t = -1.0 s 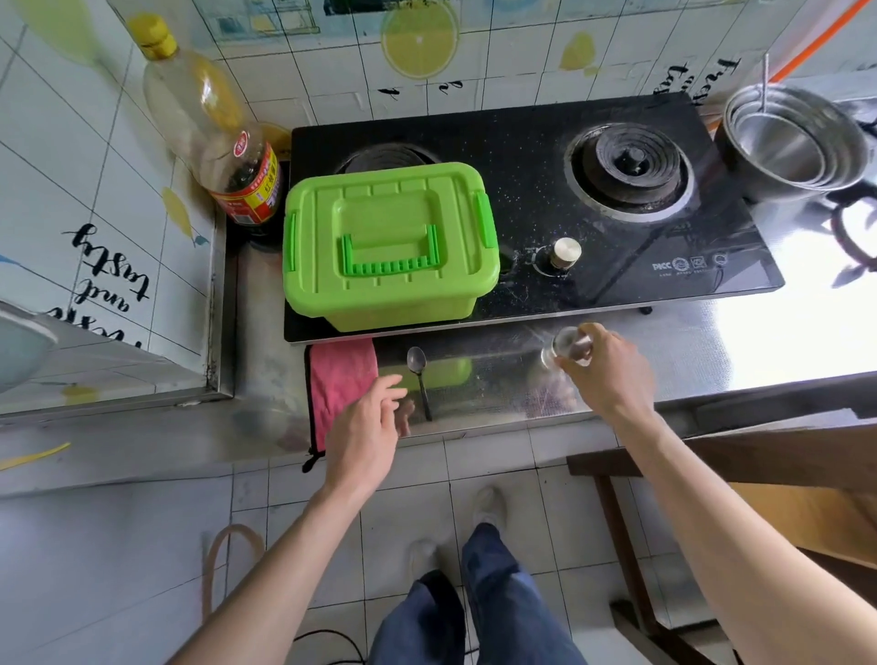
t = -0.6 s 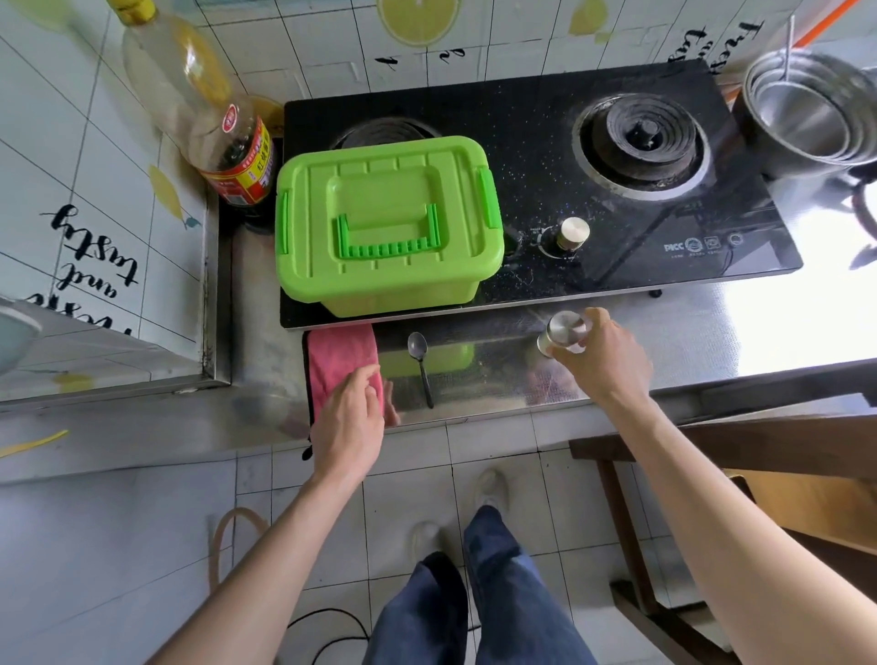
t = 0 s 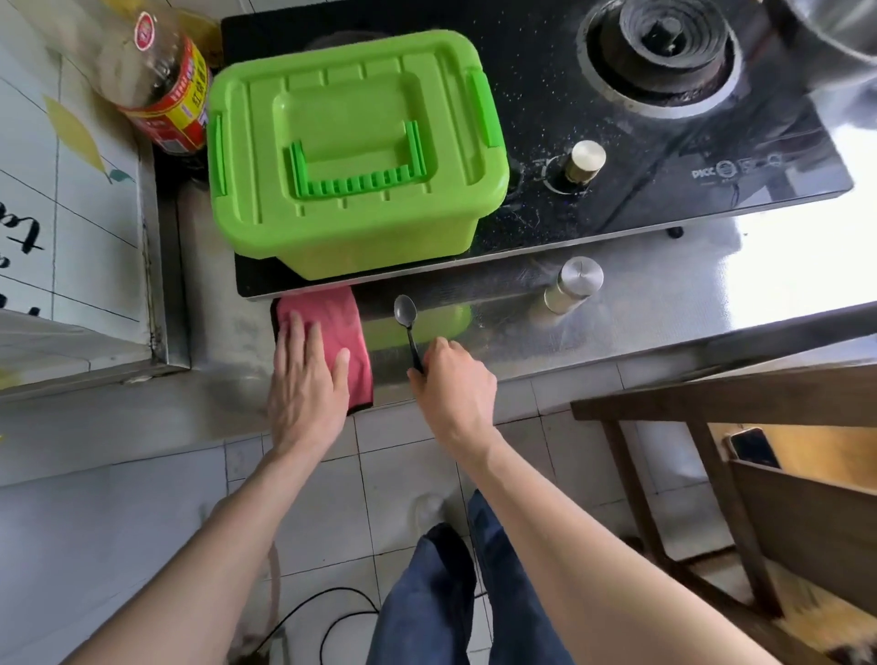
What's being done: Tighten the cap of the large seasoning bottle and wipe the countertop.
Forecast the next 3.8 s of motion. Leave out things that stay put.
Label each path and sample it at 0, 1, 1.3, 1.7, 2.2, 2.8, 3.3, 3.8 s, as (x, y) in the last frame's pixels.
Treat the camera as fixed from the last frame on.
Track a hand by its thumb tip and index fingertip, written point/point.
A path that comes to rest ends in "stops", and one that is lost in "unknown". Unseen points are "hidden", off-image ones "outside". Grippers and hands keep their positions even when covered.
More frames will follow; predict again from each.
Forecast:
pink cloth with black trim: (325, 348) (455, 312) (487, 360) (341, 341) (335, 340) (333, 352) stops
small metal spoon: (410, 333) (526, 372) (529, 376) (461, 357) (427, 339) (431, 330) stops
glass seasoning bottle with silver cap: (573, 285) (573, 285) (573, 285) (573, 285) (573, 285) (573, 285) (573, 288) (481, 315)
left hand: (340, 348)/(308, 324) (492, 321)/(445, 282) (492, 410)/(493, 350) (378, 355)/(332, 327) (375, 350)/(329, 318) (391, 341)/(362, 312) (467, 340)/(467, 321) (444, 368)/(435, 352)
right hand: (415, 365)/(433, 364) (517, 412)/(532, 429) (520, 417)/(536, 435) (466, 389)/(474, 406) (441, 365)/(444, 380) (487, 353)/(492, 358) (554, 305)/(578, 304) (467, 331)/(488, 329)

